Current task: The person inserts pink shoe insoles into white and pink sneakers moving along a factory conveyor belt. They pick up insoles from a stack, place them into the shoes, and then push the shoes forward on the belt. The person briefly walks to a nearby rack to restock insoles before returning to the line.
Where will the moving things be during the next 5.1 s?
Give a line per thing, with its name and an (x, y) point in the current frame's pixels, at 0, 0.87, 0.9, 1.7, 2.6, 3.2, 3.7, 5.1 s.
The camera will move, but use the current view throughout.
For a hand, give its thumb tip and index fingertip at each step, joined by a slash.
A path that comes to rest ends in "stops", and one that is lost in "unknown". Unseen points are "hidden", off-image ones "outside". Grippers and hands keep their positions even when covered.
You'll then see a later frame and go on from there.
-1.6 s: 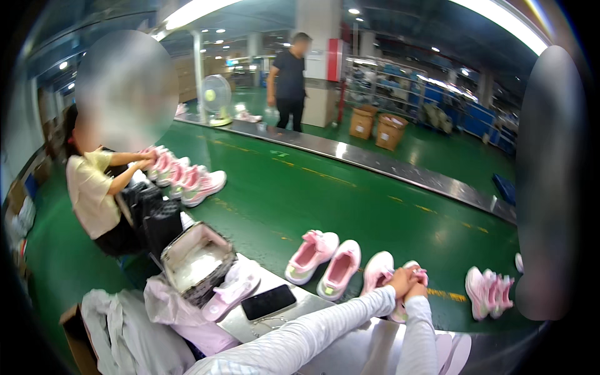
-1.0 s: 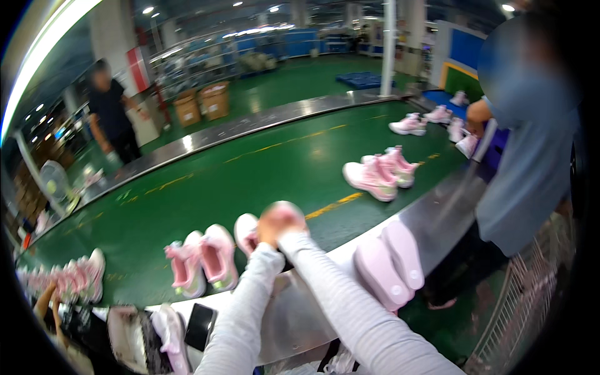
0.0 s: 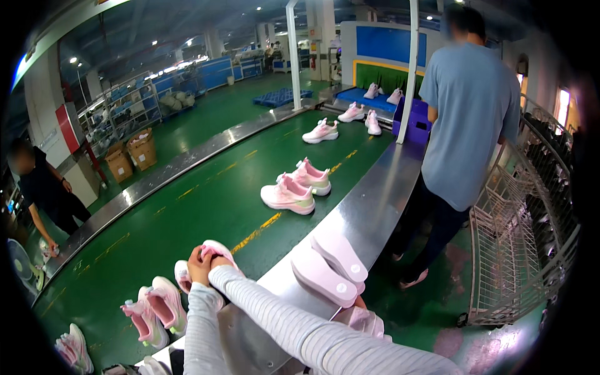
pink and white sneaker: (220, 259) (221, 272) (221, 272) (218, 282) (219, 280) (225, 276) (226, 277) (177, 294)
pink and white sneaker: (288, 196) (288, 196) (288, 196) (288, 196) (288, 196) (288, 196) (288, 196) (249, 252)
left hand: (207, 256)/(202, 248) (227, 286)/(222, 281) (227, 286)/(221, 281) (228, 292)/(222, 289) (227, 304)/(228, 301) (259, 318)/(252, 310) (260, 320)/(254, 312) (268, 266)/(260, 255)
right hand: (209, 269)/(209, 262) (294, 314)/(290, 315) (293, 313)/(290, 314) (304, 320)/(301, 321) (314, 312)/(311, 314) (330, 307)/(327, 308) (350, 293)/(347, 291) (319, 286)/(319, 265)

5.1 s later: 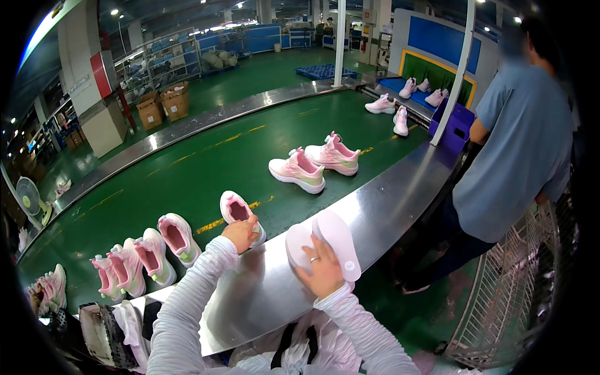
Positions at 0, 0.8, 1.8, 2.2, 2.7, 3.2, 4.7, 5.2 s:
pink and white sneaker: (241, 217) (227, 226) (199, 222) (200, 208) (219, 204) (219, 219) (212, 230) (178, 217)
pink and white sneaker: (296, 172) (296, 172) (296, 172) (296, 172) (296, 172) (272, 177) (241, 218) (241, 218)
pink insole: (305, 248) (227, 239) hidden hidden hidden hidden hidden hidden
pink insole: (338, 244) (338, 244) (338, 244) (338, 244) (338, 244) hidden (333, 234) (342, 214)
left hand: (258, 235)/(254, 223) (225, 204)/(223, 210) (217, 204)/(214, 214) (204, 206)/(210, 214) (210, 201)/(216, 210) (225, 212)/(223, 212) (211, 247)/(212, 245) (241, 238)/(241, 223)
right hand: (301, 268)/(307, 248) (290, 251)/(291, 244) (216, 226)/(216, 214) (207, 218)/(211, 214) (212, 219)/(214, 214) (291, 191)/(293, 177) (336, 255)/(348, 229) (344, 234)/(359, 216)

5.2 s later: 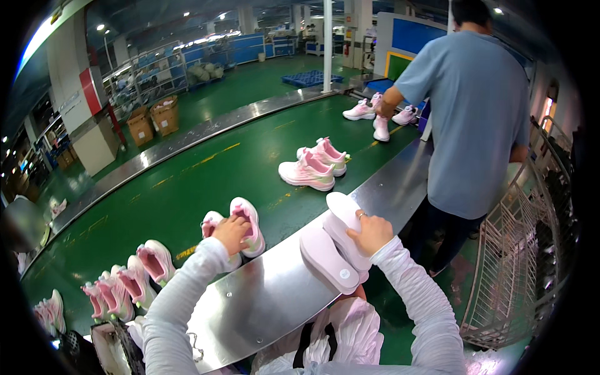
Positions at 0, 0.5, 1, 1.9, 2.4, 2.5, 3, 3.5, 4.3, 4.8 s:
pink and white sneaker: (247, 226) (253, 229) (253, 228) (228, 231) (226, 225) (226, 227) (223, 232) (223, 241) (230, 248) (221, 252)
pink insole: (348, 215) (275, 225) (268, 213) hidden hidden hidden hidden hidden hidden hidden
left hand: (250, 246)/(249, 231) (238, 210)/(231, 199) (236, 210)/(234, 206) (221, 220)/(220, 223) (216, 218)/(215, 221) (215, 220)/(214, 223) (210, 220)/(207, 222) (226, 251)/(222, 250) (228, 260)/(225, 261) (210, 250)/(209, 251)
right hand: (351, 233)/(363, 215) (272, 225)/(270, 225) (268, 220)/(261, 217) (221, 231)/(227, 229) (215, 230)/(217, 230) (213, 231)/(215, 230) (223, 257)/(220, 247) (282, 303)/(279, 299) (299, 304)/(297, 301) (306, 303)/(303, 300)

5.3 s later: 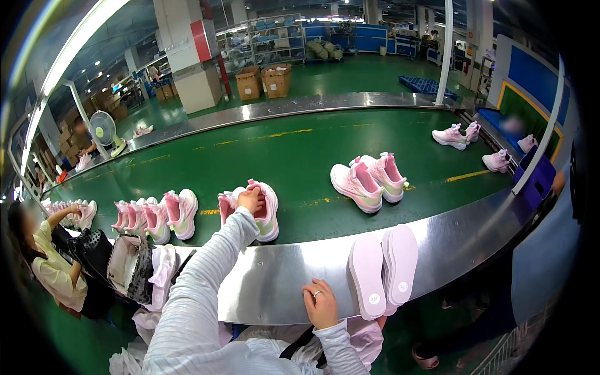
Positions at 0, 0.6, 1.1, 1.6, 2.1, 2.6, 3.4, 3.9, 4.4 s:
pink and white sneaker: (231, 208) (215, 207) (221, 209) (210, 214) stops
pink and white sneaker: (264, 211) (248, 210) (252, 213) (209, 197) stops
pink and white sneaker: (356, 187) (356, 187) (356, 187) (356, 187) (356, 187) (312, 188) (289, 203) (277, 188) (278, 192)
pink insole: (367, 276) (367, 276) (367, 276) (367, 276) (367, 276) (338, 261) (291, 196) hidden hidden
left hand: (260, 191)/(264, 192) (230, 190)/(237, 192) (230, 189)/(239, 191) (186, 200)/(184, 202) (131, 233)/(126, 227) (331, 209)/(329, 197) (293, 187)/(294, 184) (278, 192)/(284, 184) (274, 194)/(281, 188)
right hand: (308, 292)/(308, 289) (297, 295)/(296, 293) (307, 298)/(306, 296) (304, 299)/(304, 295) (323, 285)/(331, 275) (331, 284)/(354, 262) (296, 203)/(297, 203) (280, 194)/(286, 195) (275, 199)/(278, 201)

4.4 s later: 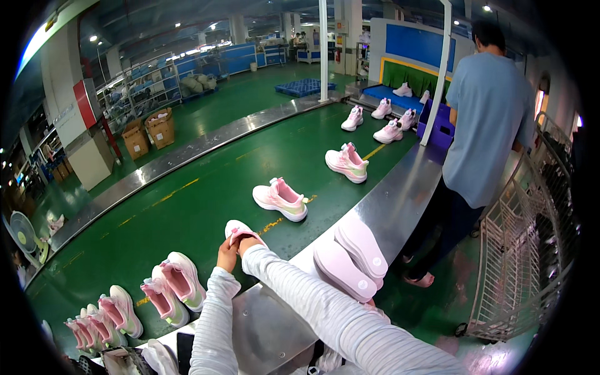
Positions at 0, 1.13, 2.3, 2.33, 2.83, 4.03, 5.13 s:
pink and white sneaker: (242, 237) (252, 243) (242, 258) (244, 259) (227, 261) stops
pink and white sneaker: (280, 200) (273, 216) (262, 241) (262, 241) (268, 238) (249, 234) (256, 251)
pink insole: (362, 247) (362, 247) (363, 245) (363, 244) (346, 233) hidden hidden
left hand: (236, 241)/(238, 232) (250, 243)/(245, 241) (239, 271)/(240, 270) (237, 269)/(238, 268) (276, 259)/(266, 256) (247, 229)/(244, 224) (249, 240)/(245, 234)
right hand: (239, 245)/(241, 246) (286, 224)/(286, 224) (366, 255)/(375, 230) (366, 255)/(374, 230) (352, 238)/(349, 239) (247, 242)/(253, 241) (299, 293)/(294, 287)

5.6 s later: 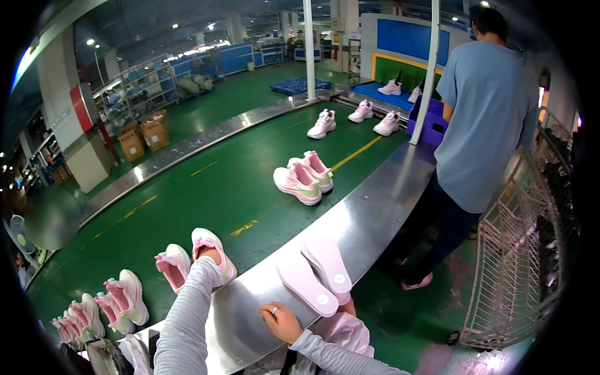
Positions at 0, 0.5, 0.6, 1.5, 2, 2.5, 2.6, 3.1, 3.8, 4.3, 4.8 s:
pink and white sneaker: (174, 267) (174, 267) (174, 267) (158, 288) (159, 289) (166, 295) stops
pink and white sneaker: (214, 256) (210, 258) (210, 255) (198, 268) (197, 268) (201, 266) (207, 265) (160, 279) stops
pink and white sneaker: (297, 184) (297, 184) (297, 184) (297, 184) (297, 184) (297, 184) (297, 184) (297, 184) (297, 184) (250, 221) (205, 257)
left hand: (212, 261)/(209, 258) (206, 266)/(203, 265) (208, 264)/(206, 263) (177, 253)/(183, 251) (184, 258)/(186, 254) (197, 258)/(193, 256) (201, 260)/(197, 257) (114, 323)/(113, 322) (236, 253)/(235, 236) (268, 227)/(260, 221) (219, 253)/(207, 239)
right hand: (263, 313)/(260, 310) (264, 316)/(262, 313) (264, 315)/(262, 313) (274, 319)/(271, 318) (282, 315)/(278, 315) (288, 308)/(285, 307) (294, 306)/(290, 307) (290, 314)/(287, 314) (283, 294)/(284, 276) (280, 301)/(283, 283) (290, 300)/(295, 275)

